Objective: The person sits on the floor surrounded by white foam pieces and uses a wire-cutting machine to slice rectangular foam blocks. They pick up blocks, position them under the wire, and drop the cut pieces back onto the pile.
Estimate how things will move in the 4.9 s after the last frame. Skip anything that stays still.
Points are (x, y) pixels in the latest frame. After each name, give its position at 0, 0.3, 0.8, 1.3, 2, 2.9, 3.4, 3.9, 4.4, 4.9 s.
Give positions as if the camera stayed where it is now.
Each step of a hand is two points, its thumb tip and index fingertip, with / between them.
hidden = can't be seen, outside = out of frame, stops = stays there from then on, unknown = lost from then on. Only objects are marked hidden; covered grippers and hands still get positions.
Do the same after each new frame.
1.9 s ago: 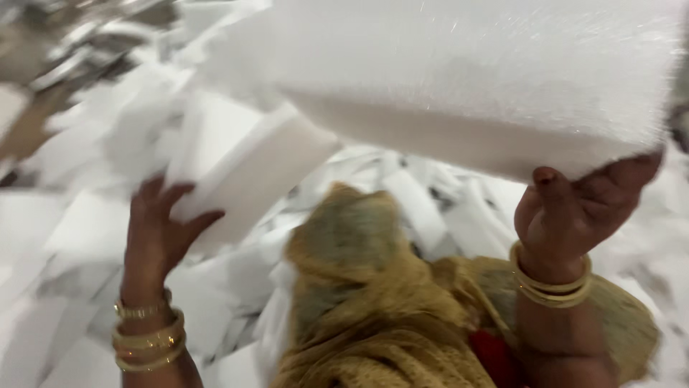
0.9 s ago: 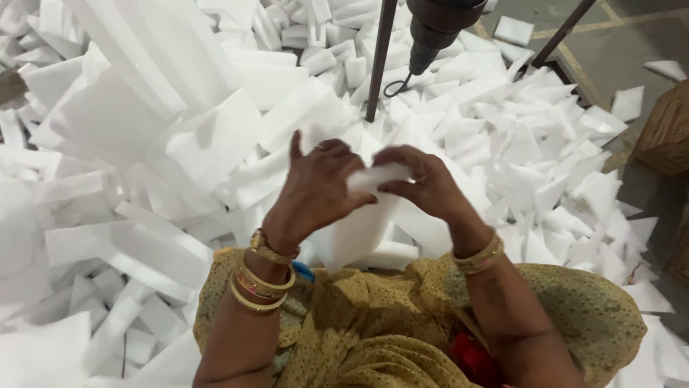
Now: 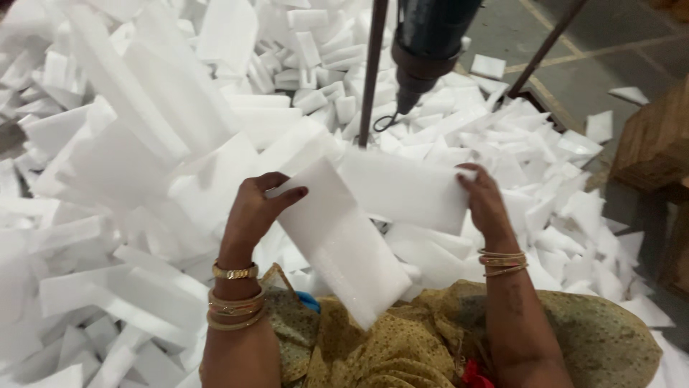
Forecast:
wide white foam sheet: (339, 239) (345, 242) (409, 295) (400, 295) (419, 292) (426, 298) (424, 298) (424, 296) (413, 278) (391, 193)
white foam sheet: (407, 192) (441, 185) (479, 254) (452, 271) (472, 285) (482, 293) (479, 300) (476, 297) (455, 266) (437, 185)
left hand: (305, 190)/(295, 188) (312, 186)/(306, 188) (401, 212)/(397, 213) (394, 229)/(388, 221) (396, 229)/(394, 214) (398, 230)/(396, 214) (403, 237)/(401, 220) (401, 233)/(398, 215) (391, 209)/(390, 192) (373, 135)/(374, 125)
right hand: (457, 178)/(455, 169) (491, 191)/(479, 186) (435, 243)/(430, 221) (455, 295)/(448, 226) (467, 238)/(443, 218) (472, 230)/(459, 232) (460, 238)/(445, 225) (458, 233)/(445, 221) (442, 208)/(419, 214) (420, 128)/(396, 138)

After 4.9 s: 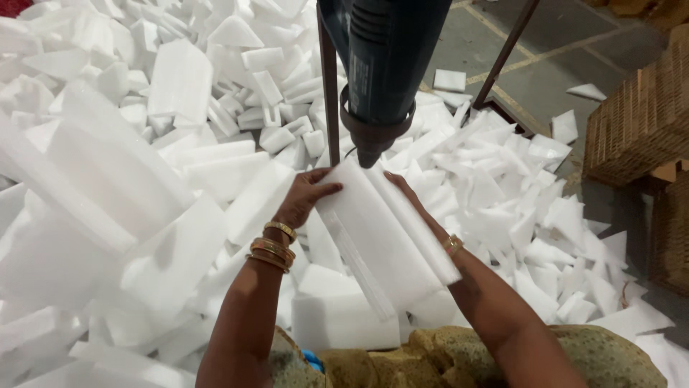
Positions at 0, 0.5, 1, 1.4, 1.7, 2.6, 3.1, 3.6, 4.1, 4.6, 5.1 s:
wide white foam sheet: (368, 242) (357, 217) (387, 291) (384, 333) (380, 345) (420, 308) outside (411, 381) (409, 346) (393, 281) (390, 224)
white foam sheet: (415, 226) (404, 208) (428, 263) (421, 308) (415, 318) hidden hidden hidden hidden hidden hidden
left hand: (341, 186)/(341, 172) (321, 161)/(323, 149) (354, 224)/(353, 212) (344, 262)/(342, 246) (335, 273)/(335, 259) (350, 379)/(356, 379) (397, 306)/(390, 278) (348, 279)/(371, 284) (366, 265)/(362, 244) (359, 216)/(356, 201) (344, 163)/(339, 153)
right hand: (388, 172)/(367, 181) (373, 146)/(354, 158) (401, 216)/(390, 204) (386, 253)/(379, 224) (376, 264)/(366, 237) (492, 257)/(480, 244) (444, 291)/(426, 271) (421, 299)/(407, 283) (415, 270)/(406, 257) (404, 216)/(393, 207) (393, 158)/(386, 148)

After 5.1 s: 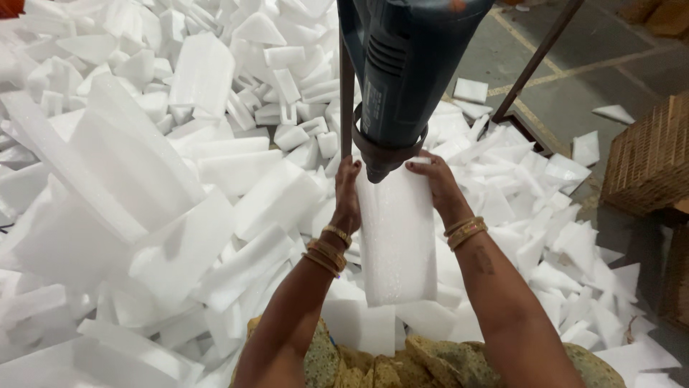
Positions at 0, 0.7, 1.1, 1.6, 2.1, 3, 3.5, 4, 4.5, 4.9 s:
large folded white foam piece: (102, 162) (102, 162) (102, 162) (102, 162) (102, 162) (102, 162) (102, 162) (26, 193) (46, 173) (46, 173)
wide white foam sheet: (398, 232) (397, 348) (387, 367) (386, 387) (409, 345) (412, 354) (249, 349) (151, 170) (197, 229) (197, 229)
left hand: (356, 165)/(353, 154) (354, 248)/(356, 246) (344, 248)/(353, 242) (346, 240)/(353, 230) (364, 262)/(365, 238) (359, 249)/(374, 243) (267, 237)/(266, 220) (172, 147)/(144, 147) (265, 191)/(259, 178) (353, 315)/(347, 291)
right hand: (407, 165)/(402, 154) (402, 252)/(402, 247) (399, 262)/(400, 256) (404, 275)/(401, 266) (426, 242)/(426, 242) (440, 315)/(443, 290) (428, 255)/(423, 237) (416, 280)/(411, 263) (421, 288)/(414, 264) (413, 262)/(414, 254)

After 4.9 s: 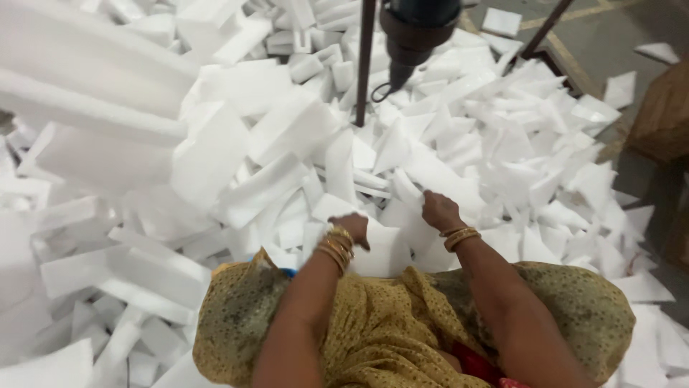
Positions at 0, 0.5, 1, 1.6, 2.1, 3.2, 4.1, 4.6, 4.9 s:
narrow white foam slab: (366, 248) (354, 207) (377, 232) (364, 237) (369, 236) (377, 235) (387, 157) (391, 152) (389, 211)
narrow white foam slab: (420, 210) (450, 175) (419, 231) (398, 246) (397, 242) (407, 239) (418, 136) (424, 128) (422, 211)
left hand: (364, 249)/(359, 229) (348, 195)/(332, 179) (363, 190)/(353, 172) (360, 185)/(354, 148) (367, 191)/(347, 150) (370, 191)/(355, 156) (363, 127)/(379, 119) (367, 118)/(392, 112) (372, 157)/(369, 134)
right hand: (425, 203)/(426, 196) (455, 169)/(452, 154) (410, 179)/(417, 151) (411, 185)/(408, 158) (398, 190)/(408, 156) (398, 195)/(419, 154) (402, 136)/(406, 112) (411, 126)/(414, 101) (412, 164)/(426, 124)

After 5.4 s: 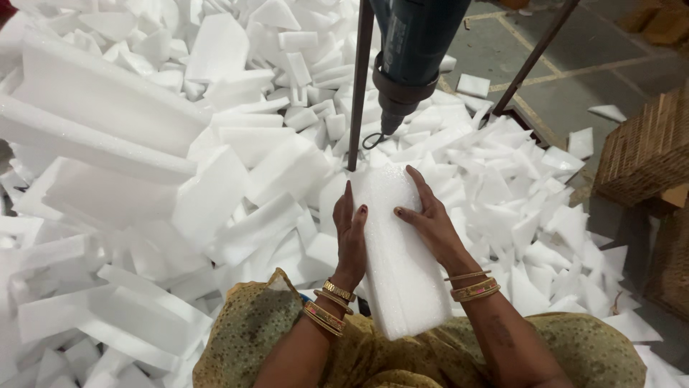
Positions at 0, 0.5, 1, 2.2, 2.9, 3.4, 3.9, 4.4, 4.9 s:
narrow white foam slab: (385, 253) (359, 231) (305, 211) (377, 264) (397, 267) (389, 227) (383, 212) (381, 247) (343, 252)
narrow white foam slab: (415, 250) (389, 235) hidden hidden hidden hidden hidden hidden hidden
left hand: (363, 209)/(349, 182) (335, 201)/(296, 181) (261, 203)/(225, 216) (374, 233)/(363, 199) (387, 237)/(360, 191) (375, 194)/(351, 165) (366, 179)/(337, 153) (369, 219)/(338, 182) (352, 229)/(345, 177)
right hand: (394, 212)/(407, 167) (395, 208)/(400, 177) (359, 243)/(368, 209) (426, 215)/(419, 190) (419, 198)/(401, 192) (409, 157)/(382, 164) (393, 141)/(377, 144) (388, 177)/(374, 179) (378, 204)/(375, 199)

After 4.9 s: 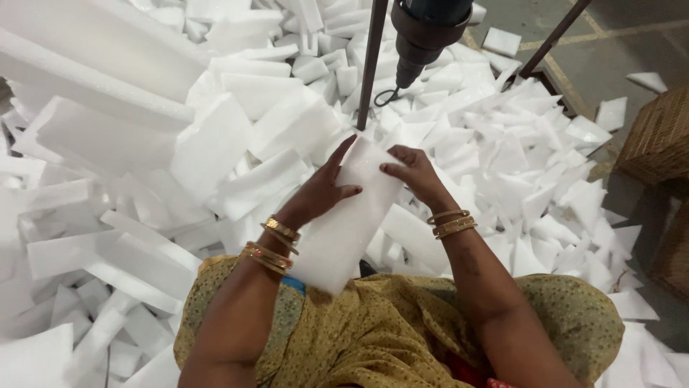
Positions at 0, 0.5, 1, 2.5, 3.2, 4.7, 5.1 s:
narrow white foam slab: (344, 216) (375, 199) (370, 200) (366, 192) (353, 168) (383, 195) (360, 185)
white foam rectangle: hidden (131, 277) (122, 277) (145, 263) (144, 252) stops
white foam sheet: hidden hidden hidden outside (107, 378) (420, 204) (412, 190)
left hand: (355, 193)/(350, 137) (191, 298)/(166, 286) (210, 303)/(191, 287) (153, 276)/(134, 292) (100, 384)/outside (391, 197)/(390, 179) (388, 181)/(379, 166)
right hand: (384, 168)/(381, 163) (406, 163)/(419, 171) (406, 165)/(415, 171) (378, 168)/(391, 144) (345, 169)/(358, 155) (457, 153)/(445, 154) (517, 129)/(506, 119)

